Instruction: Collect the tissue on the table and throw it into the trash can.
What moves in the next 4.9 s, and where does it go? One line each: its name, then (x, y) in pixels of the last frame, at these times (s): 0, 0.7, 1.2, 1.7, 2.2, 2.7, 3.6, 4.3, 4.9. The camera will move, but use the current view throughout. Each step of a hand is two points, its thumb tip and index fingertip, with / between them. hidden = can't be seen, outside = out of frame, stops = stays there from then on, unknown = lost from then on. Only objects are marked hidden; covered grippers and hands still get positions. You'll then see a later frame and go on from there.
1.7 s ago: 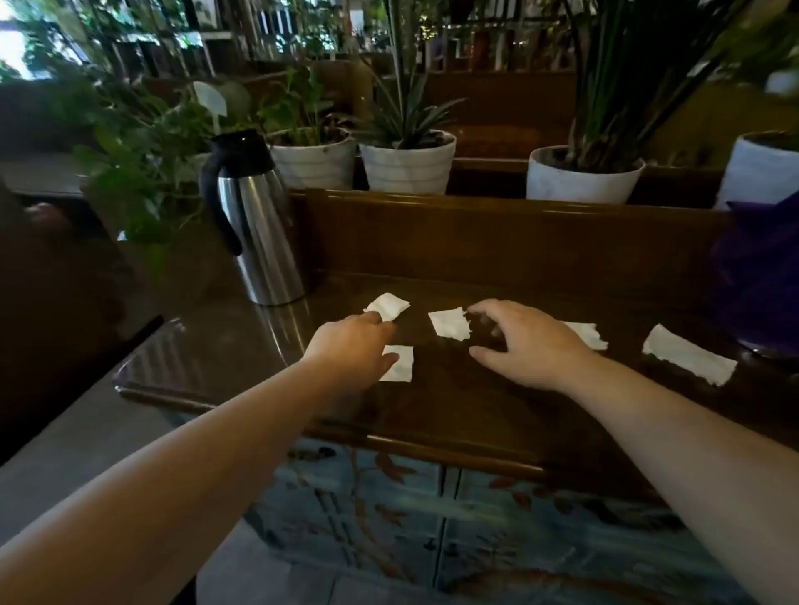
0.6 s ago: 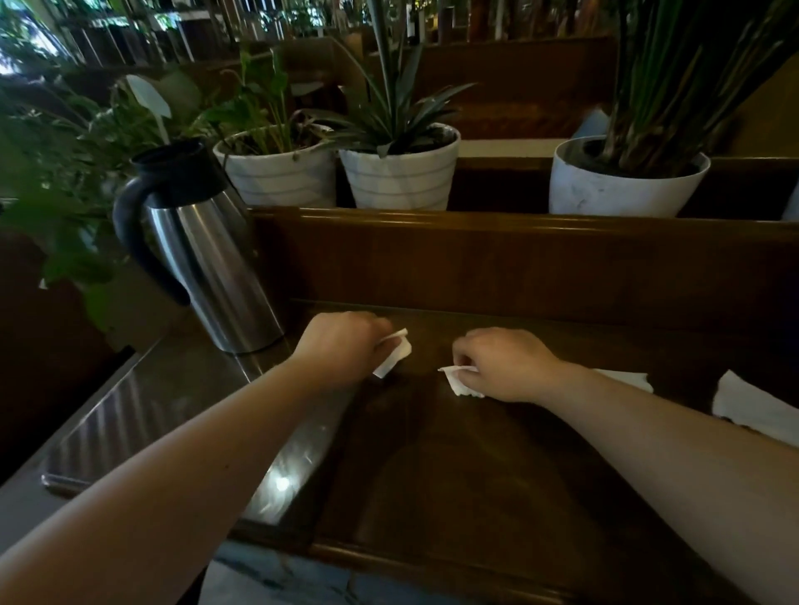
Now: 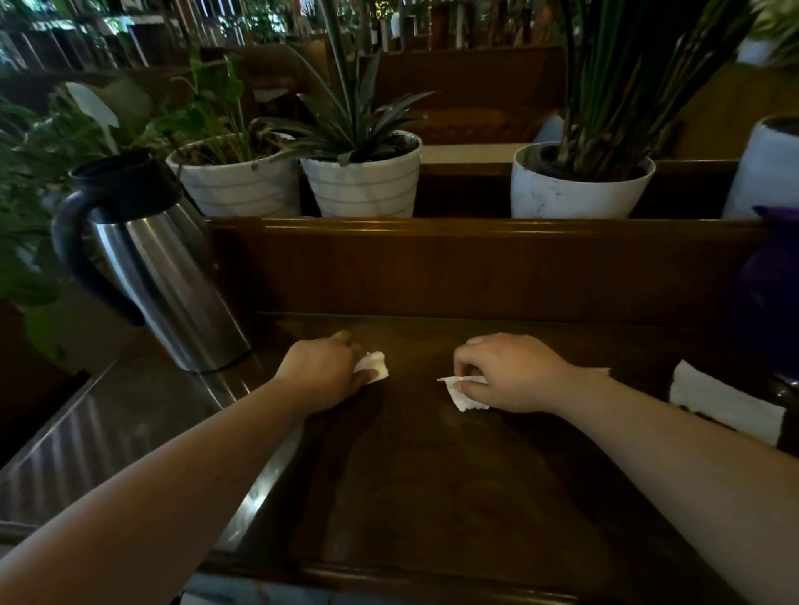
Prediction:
square white tissue piece: (371, 367) (508, 366) (557, 371) (632, 389) (635, 391) (678, 477) outside outside outside
torn white tissue piece: (464, 392) (578, 397) (608, 399) (708, 395) (700, 400) (790, 523) outside outside outside
long white tissue strip: (727, 403) (727, 403) (727, 403) (728, 425) hidden hidden hidden hidden hidden
left hand: (377, 367)/(368, 344) (520, 362)/(508, 359) (578, 366)/(564, 364) (666, 385)/(644, 373) (674, 388)/(649, 375) (716, 489)/(683, 479) outside outside outside
right hand: (452, 382)/(453, 377) (577, 380)/(571, 368) (610, 388)/(613, 388) (724, 392)/(726, 391) (711, 394)/(700, 377) outside outside outside outside

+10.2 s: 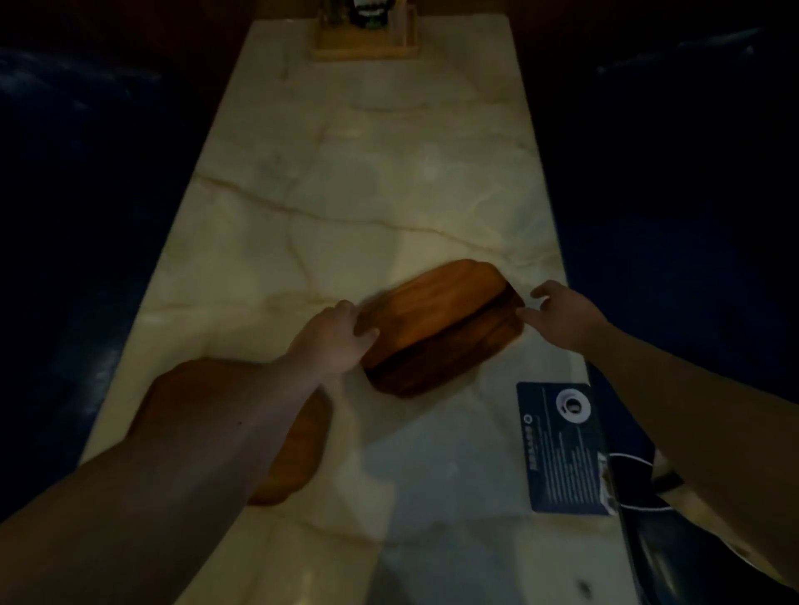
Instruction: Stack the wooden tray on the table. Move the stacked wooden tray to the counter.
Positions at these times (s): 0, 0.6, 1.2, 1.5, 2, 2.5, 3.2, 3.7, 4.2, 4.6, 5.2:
wooden tray with dark stripe: (438, 327) (440, 335) (331, 366) (241, 375) (227, 421) (228, 428) (224, 427) (226, 428) (221, 424) (162, 396) outside
left hand: (377, 328)/(352, 316) (364, 333)/(360, 344) (220, 341)/(223, 337) (138, 334)/(146, 327) (154, 363)/(169, 355) (156, 376)/(171, 366) (149, 380)/(162, 371) (152, 382)/(156, 384) (124, 398)/(138, 392) (1, 409)/(32, 417) outside
right hand: (514, 309)/(531, 294) (502, 312)/(516, 321) (430, 376)/(432, 361) (329, 418)/(344, 380) (290, 479)/(323, 436) (284, 485)/(320, 440) (280, 483)/(316, 435) (300, 453)/(340, 432) (306, 427)/(317, 418) (281, 360)/(283, 376) outside

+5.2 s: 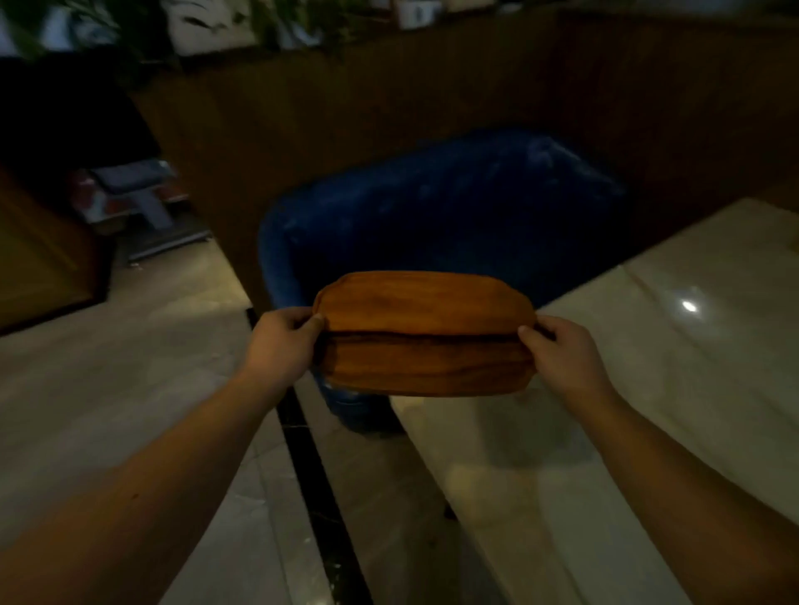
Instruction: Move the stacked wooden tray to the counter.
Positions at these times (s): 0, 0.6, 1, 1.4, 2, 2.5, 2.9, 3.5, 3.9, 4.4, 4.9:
wooden tray with dark stripe: (424, 333) outside outside hidden hidden hidden hidden hidden hidden hidden hidden
left hand: (321, 310)/(334, 326) outside unknown
right hand: (521, 324)/(511, 334) (48, 379)/(51, 404) outside outside unknown

